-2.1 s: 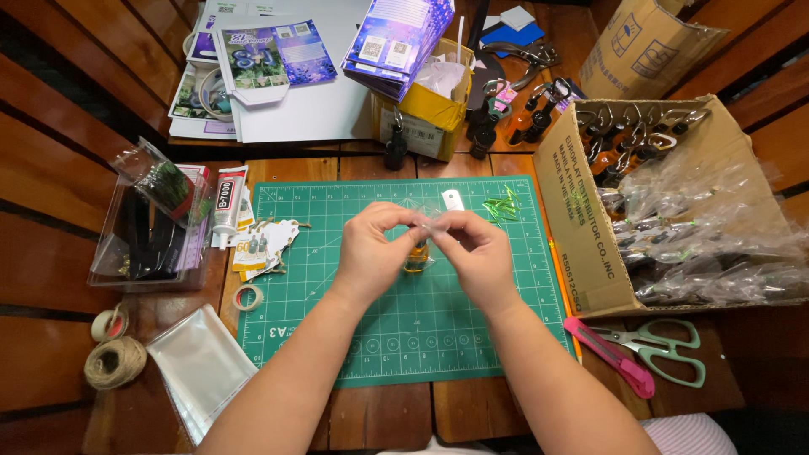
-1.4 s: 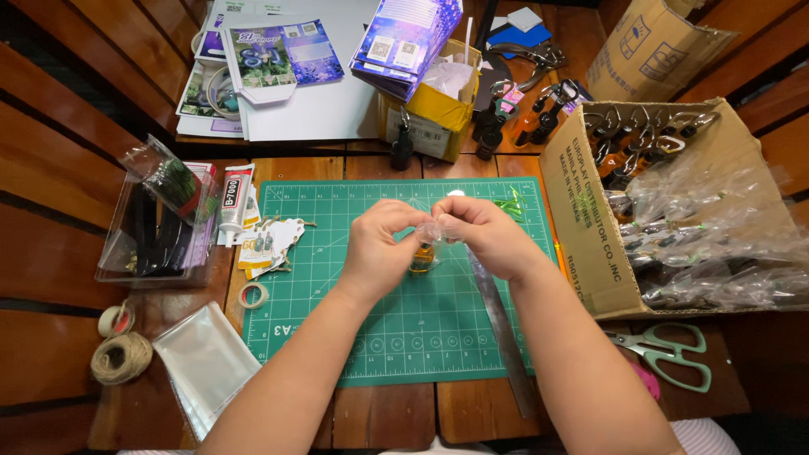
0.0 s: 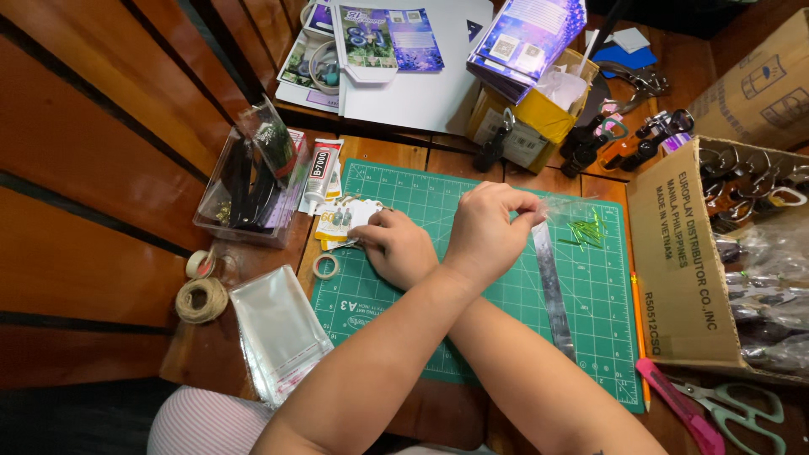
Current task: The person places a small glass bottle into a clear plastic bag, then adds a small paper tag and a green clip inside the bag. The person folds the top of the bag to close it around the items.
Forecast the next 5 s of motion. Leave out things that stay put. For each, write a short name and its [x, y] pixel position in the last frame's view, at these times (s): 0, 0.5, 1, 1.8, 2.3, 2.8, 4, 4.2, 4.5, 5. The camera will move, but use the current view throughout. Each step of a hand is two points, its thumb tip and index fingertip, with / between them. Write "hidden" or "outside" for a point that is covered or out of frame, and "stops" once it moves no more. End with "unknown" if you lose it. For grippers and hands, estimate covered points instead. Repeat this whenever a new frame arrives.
clear plastic bag with small amber bottle: [546, 210] [544, 211] [533, 216] [509, 241] stops
white and yellow paper tag: [355, 227] [380, 224] [433, 233] [541, 252] [541, 245] [540, 245] [512, 247] [506, 248] [518, 243] [516, 246]
left hand: [541, 215]/[538, 216] [539, 217]/[534, 218] [534, 220]/[530, 219] [526, 222]/[527, 216] [527, 225]/[528, 215] [523, 223]/[522, 217] stops
right hand: [365, 239]/[356, 235] [384, 229]/[380, 217] [447, 263]/[450, 253] [545, 225]/[550, 211] [534, 216]/[540, 196] [533, 217]/[542, 197] [526, 221]/[536, 209] [525, 225]/[535, 217] [530, 222]/[537, 216] [530, 218]/[540, 211]

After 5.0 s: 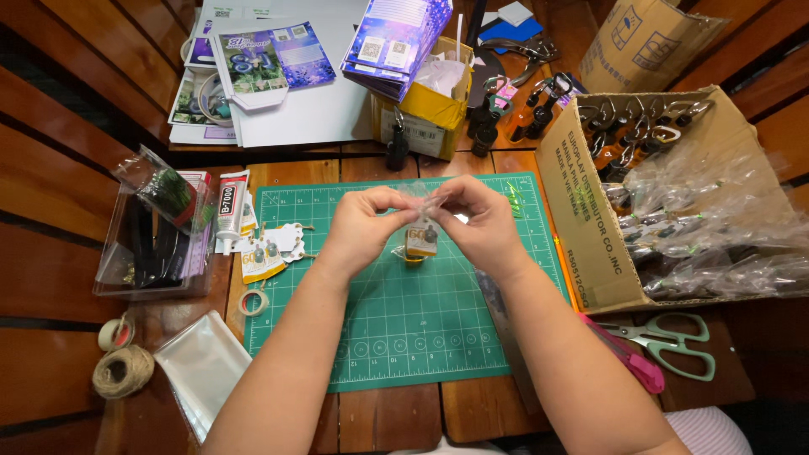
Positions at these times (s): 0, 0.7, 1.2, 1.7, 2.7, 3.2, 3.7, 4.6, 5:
clear plastic bag with small amber bottle: [416, 233] [412, 237] [407, 239] [401, 239] [394, 240] stops
white and yellow paper tag: [422, 239] [413, 248] [404, 253] [398, 252] [380, 245] [383, 243] [393, 242] [387, 236] [386, 237]
left hand: [424, 216]/[422, 208] [421, 224]/[417, 210] [418, 219]/[420, 213] [405, 215]/[410, 211] [402, 216]/[401, 208] [407, 217]/[403, 207] [420, 215]/[415, 204] [402, 206]/[402, 204] [403, 206]/[401, 202]
right hand: [427, 209]/[433, 201] [425, 216]/[431, 206] [423, 219]/[419, 207] [424, 221]/[424, 211] [403, 222]/[401, 212] [406, 218]/[405, 210] [413, 216]/[414, 212] [414, 201]/[415, 211] [405, 217]/[409, 189]

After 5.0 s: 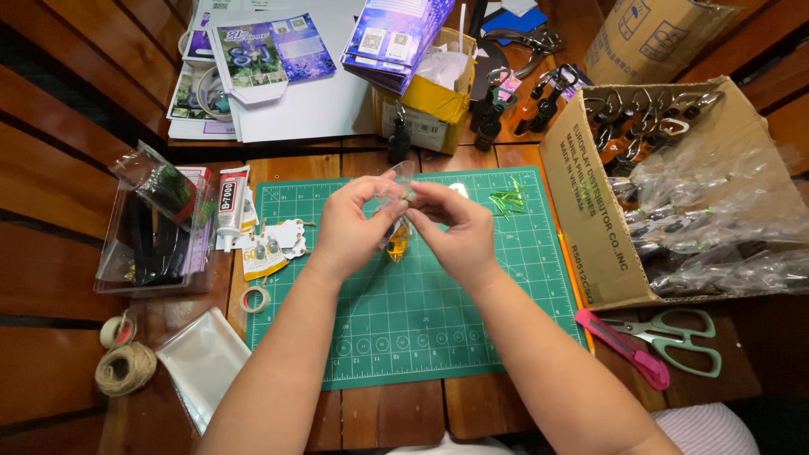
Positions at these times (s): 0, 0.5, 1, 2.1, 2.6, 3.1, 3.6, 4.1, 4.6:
left hand: [406, 202]/[404, 198] [406, 208]/[403, 196] [407, 210]/[402, 195] [403, 212]/[392, 207] [406, 211]/[395, 210] [411, 213]/[401, 208] [409, 222]/[398, 213] [392, 227]/[392, 226] [398, 216]/[393, 209]
right hand: [408, 213]/[412, 185] [411, 210]/[410, 199] [410, 207]/[409, 199] [408, 201]/[405, 206] [411, 202]/[406, 212] [408, 210]/[411, 212] [410, 207]/[411, 210] [406, 215]/[407, 219] [415, 211]/[412, 214]

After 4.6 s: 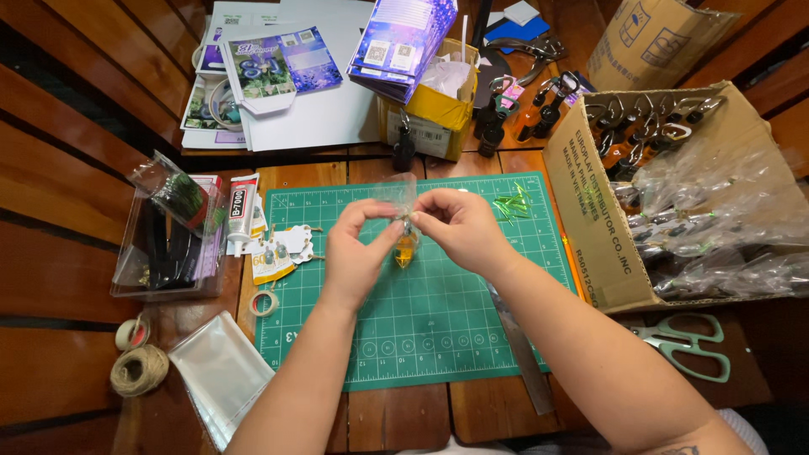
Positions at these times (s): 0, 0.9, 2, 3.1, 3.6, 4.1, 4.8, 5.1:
left hand: [400, 223]/[396, 216] [411, 216]/[405, 212] [414, 221]/[416, 220] [413, 222]/[409, 221] [412, 224]/[407, 220] stops
right hand: [417, 218]/[414, 221] [411, 220]/[408, 223] [422, 221]/[422, 226] [423, 213]/[421, 219] [425, 214]/[421, 226] [424, 220]/[436, 223] [420, 211]/[417, 221] [415, 216]/[410, 216]

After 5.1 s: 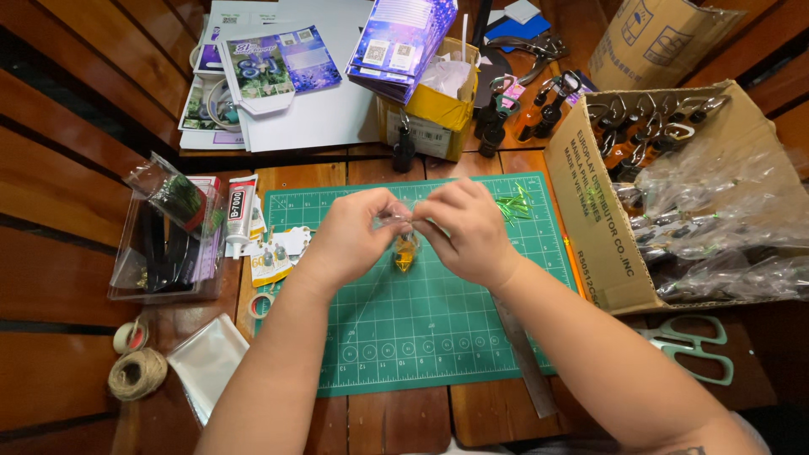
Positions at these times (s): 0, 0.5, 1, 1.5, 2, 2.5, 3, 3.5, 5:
right hand: [415, 217]/[410, 217] [425, 223]/[424, 205] [418, 214]/[418, 221] [412, 220]/[418, 227] [421, 213]/[421, 221] [419, 224]/[422, 230] [413, 218]/[416, 220] [415, 224]/[422, 224] [412, 226]/[412, 215]

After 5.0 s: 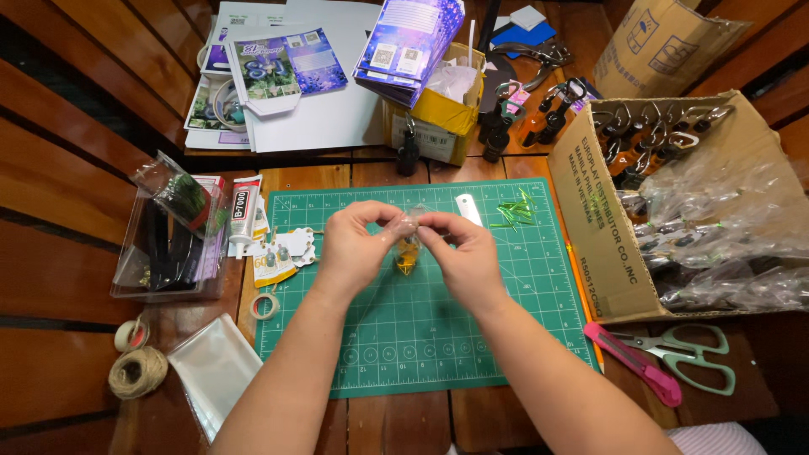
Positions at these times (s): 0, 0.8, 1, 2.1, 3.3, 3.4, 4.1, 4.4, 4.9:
white and yellow paper tag: [406, 246] [406, 248] [406, 247] [399, 236] [383, 241] [382, 242] [392, 252] stops
left hand: [413, 222]/[408, 223] [405, 219]/[413, 215] [406, 217]/[413, 212] [414, 244]/[400, 224] [404, 235]/[403, 227] [405, 235]/[403, 228] [407, 236]/[410, 239] [399, 232]/[404, 219] [400, 226]/[401, 211]
right hand: [415, 229]/[415, 219] [409, 232]/[411, 216] [411, 230]/[404, 219] [419, 216]/[408, 216] [414, 215]/[408, 215] [413, 214]/[407, 215] [417, 214]/[413, 212] [425, 210]/[411, 211] [418, 219]/[409, 213]

